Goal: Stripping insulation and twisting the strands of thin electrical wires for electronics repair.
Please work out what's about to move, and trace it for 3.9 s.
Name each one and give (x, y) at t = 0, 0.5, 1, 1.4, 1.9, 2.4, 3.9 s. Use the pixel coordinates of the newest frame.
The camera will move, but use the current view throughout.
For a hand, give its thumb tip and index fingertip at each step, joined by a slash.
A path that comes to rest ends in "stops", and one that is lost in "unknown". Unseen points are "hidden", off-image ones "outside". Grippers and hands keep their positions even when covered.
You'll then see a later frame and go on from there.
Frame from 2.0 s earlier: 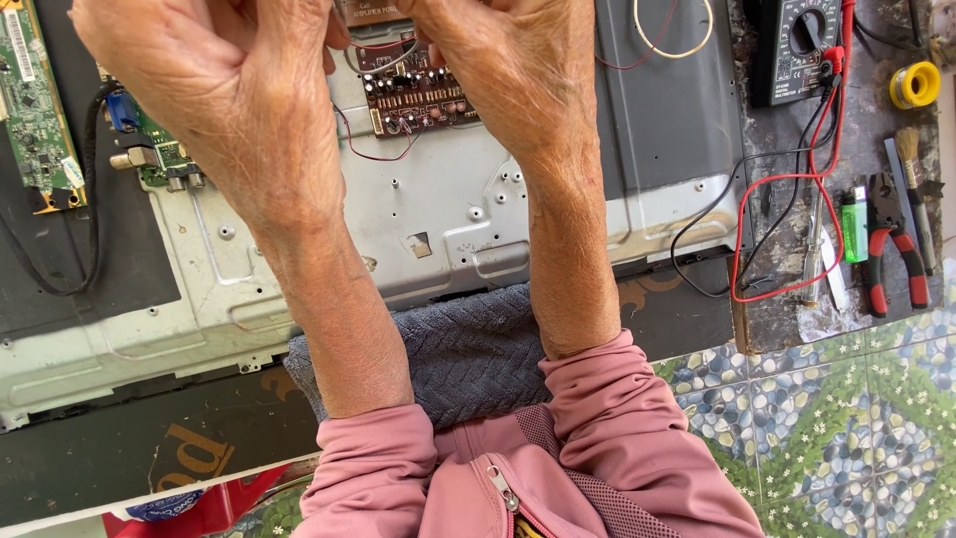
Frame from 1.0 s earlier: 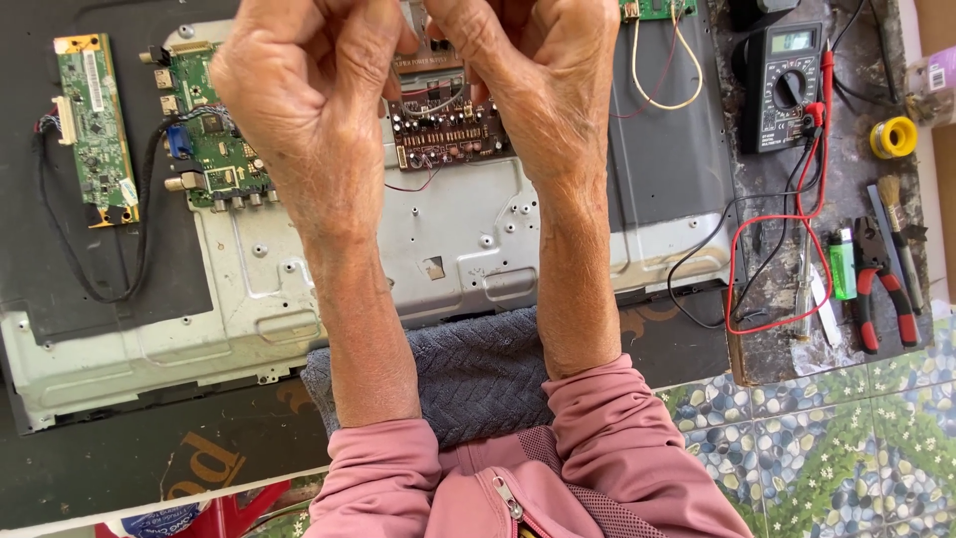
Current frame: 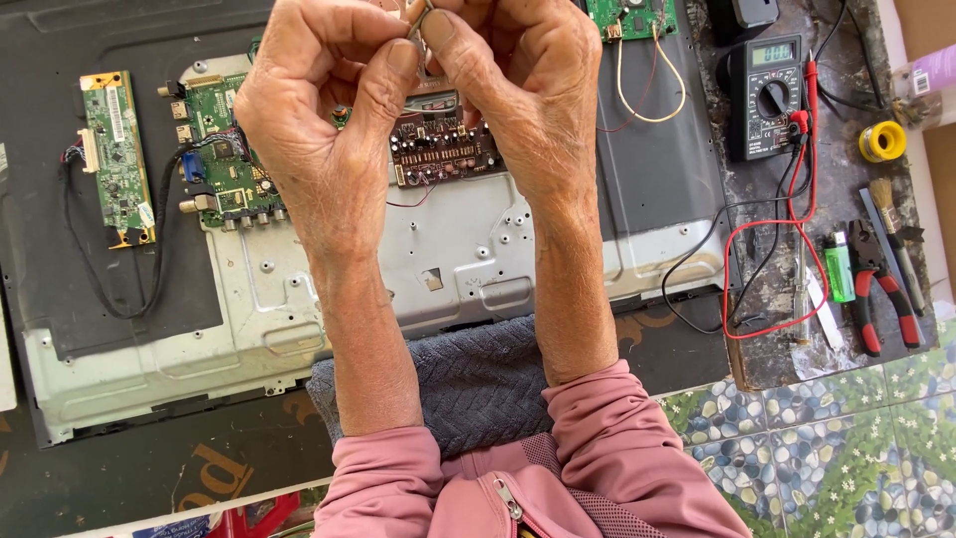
thin grey electrical wire: (412, 120) (405, 137) (401, 147) (406, 143) (410, 138) (408, 131) (402, 126)
left hand: (409, 37)/(394, 32) (372, 28)/(372, 29) (370, 24)/(371, 30) (383, 29)/(383, 31) (396, 25)/(390, 23) (394, 26)/(389, 29) (388, 25)/(392, 32)
right hand: (435, 17)/(433, 36) (435, 17)/(417, 9) (417, 29)/(407, 30) (415, 31)/(418, 29) (421, 31)/(423, 29) (419, 32)/(426, 34) (399, 27)/(415, 12)

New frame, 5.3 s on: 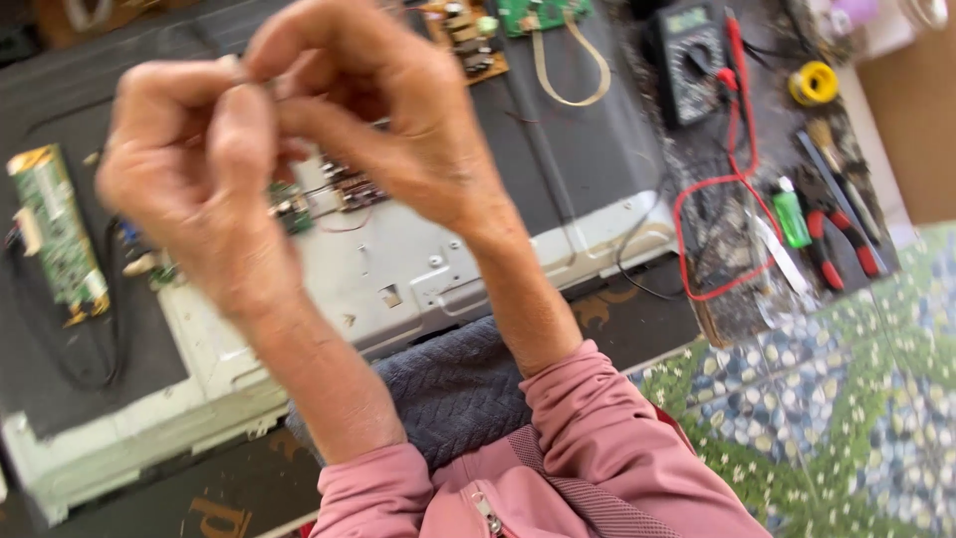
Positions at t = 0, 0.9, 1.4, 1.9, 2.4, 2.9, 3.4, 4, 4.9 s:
left hand: (246, 93)/(251, 102) (224, 148)/(249, 152) (239, 116)/(257, 125) (239, 115)/(254, 110) (232, 113)/(257, 135) (262, 111)/(306, 56) (232, 114)/(239, 110) (227, 109)/(230, 106) (241, 105)/(227, 100)
right hand: (265, 111)/(265, 77) (272, 114)/(269, 54) (277, 106)/(268, 43) (302, 100)/(292, 78) (283, 101)/(272, 75) (287, 124)/(251, 74) (285, 108)/(254, 76) (261, 110)/(246, 78) (259, 111)/(245, 77)

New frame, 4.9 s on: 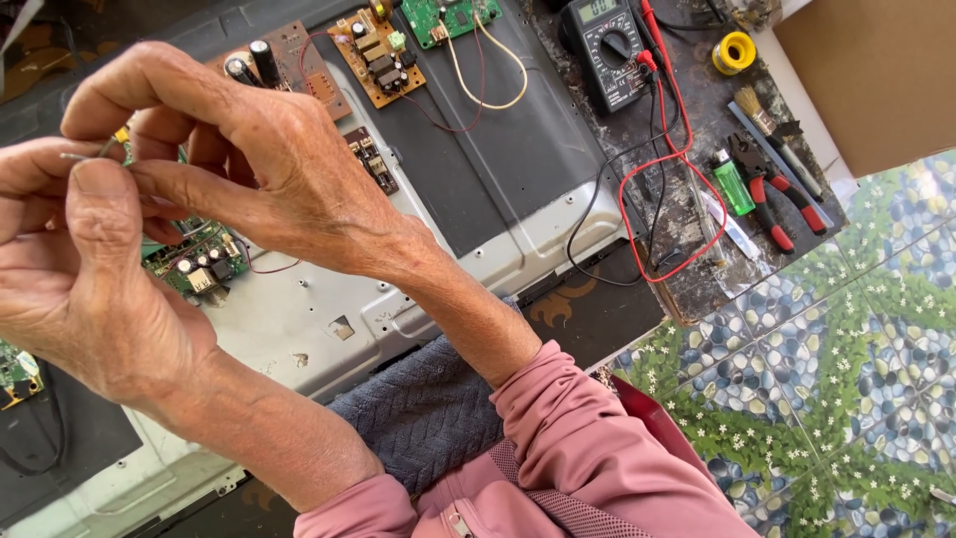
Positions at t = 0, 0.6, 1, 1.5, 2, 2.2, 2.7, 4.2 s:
thin grey electrical wire: (102, 152) (102, 148) (107, 148) (102, 146) (104, 146) (99, 147) (159, 244) (110, 136)
left hand: (96, 171)/(95, 164) (95, 160)/(97, 157) (98, 154)/(102, 164) (103, 162)/(107, 171) (103, 165)/(105, 172) (97, 168)/(102, 175) (94, 164)/(103, 171) (95, 146)/(103, 156)
right hand: (113, 176)/(86, 144) (124, 172)/(86, 140) (129, 173)/(89, 140) (139, 174)/(86, 137) (148, 177)/(86, 138) (147, 178)/(78, 140) (126, 176)/(77, 139) (136, 170)/(84, 128)

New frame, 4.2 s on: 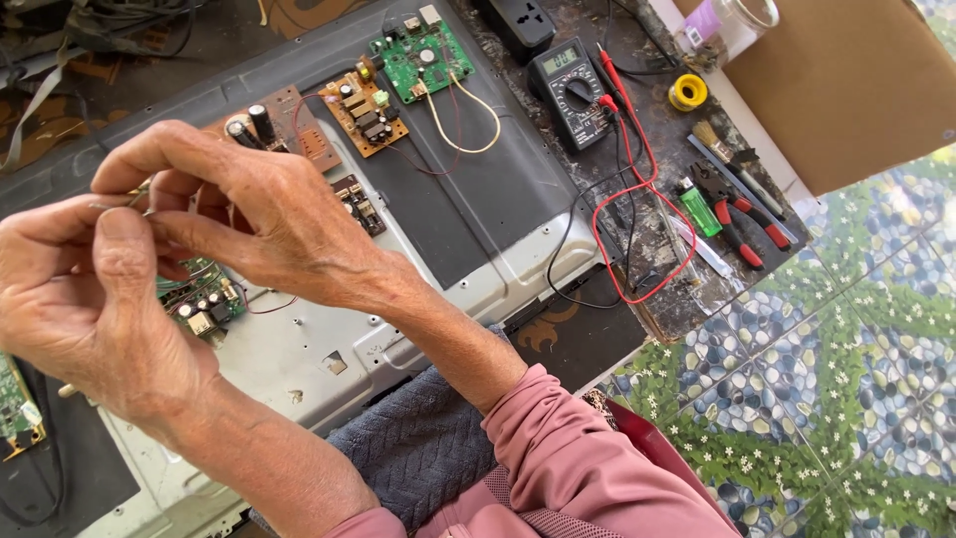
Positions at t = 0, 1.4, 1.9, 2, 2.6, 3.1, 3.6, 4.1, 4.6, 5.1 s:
thin grey electrical wire: (131, 199) (176, 278) (174, 283) (174, 284) (181, 294) (183, 301) (184, 302) (181, 295) (187, 298) (172, 287)
right hand: (153, 226)/(112, 194) (134, 203)/(124, 185) (122, 215)/(114, 199) (130, 215)/(114, 201) (149, 214)/(113, 202) (131, 221)/(113, 205) (138, 223)/(113, 204) (141, 210)/(126, 200) (143, 199)/(140, 204) (137, 220)/(142, 209)

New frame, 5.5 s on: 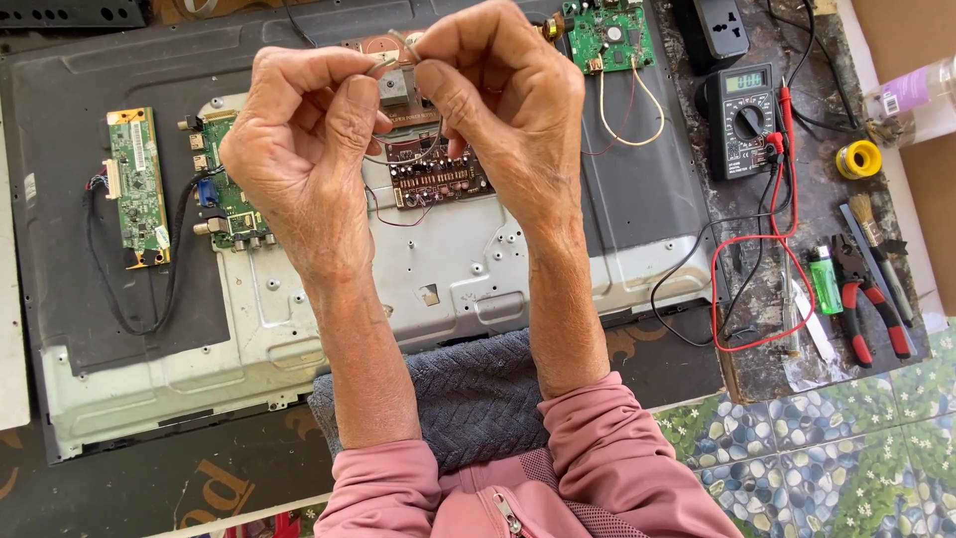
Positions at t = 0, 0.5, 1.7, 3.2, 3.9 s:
thin grey electrical wire: (397, 164) (388, 169) (384, 162) (364, 170) (344, 110)
left hand: (368, 70)/(368, 72) (374, 74)/(373, 73) (317, 63)/(324, 65) (420, 87)/(418, 79) (236, 188)/(222, 188)
right hand: (421, 66)/(427, 65) (395, 90)/(409, 91) (427, 56)/(432, 45) (419, 75)/(432, 68) (417, 71)/(413, 64)

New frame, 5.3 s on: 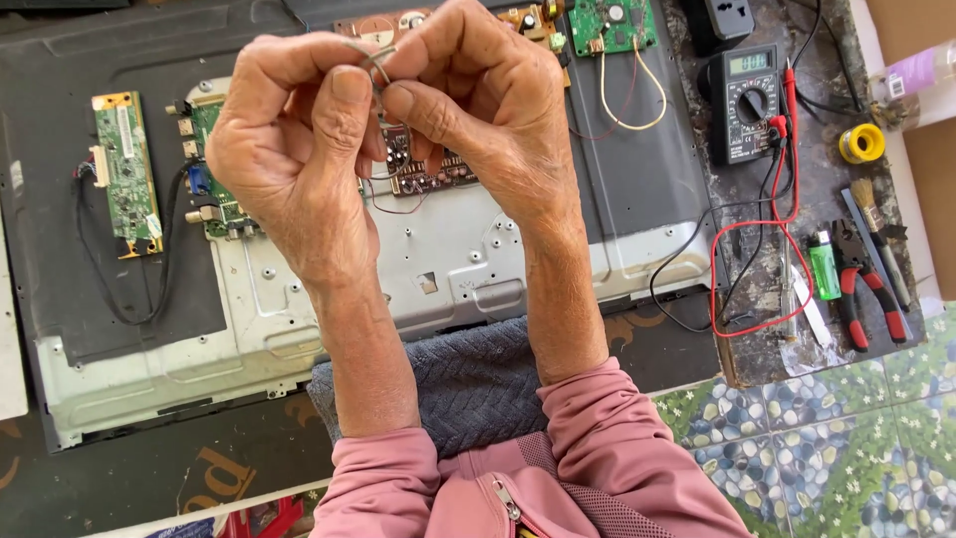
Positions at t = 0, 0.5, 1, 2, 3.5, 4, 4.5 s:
thin grey electrical wire: (379, 176) (380, 162) (387, 158) (326, 125) (290, 61) (244, 82) (340, 110)
left hand: (352, 66)/(359, 65) (347, 57)/(379, 48) (354, 50)/(364, 56) (141, 76)/(146, 63) (94, 152)/outside (396, 50)/(400, 56) (381, 48)/(389, 59)
right hand: (383, 90)/(402, 80) (390, 77)/(397, 67) (390, 66)/(393, 50) (498, 10)/(481, 37) (457, 18)/(458, 20) (429, 41)/(432, 37) (452, 32)/(443, 19)

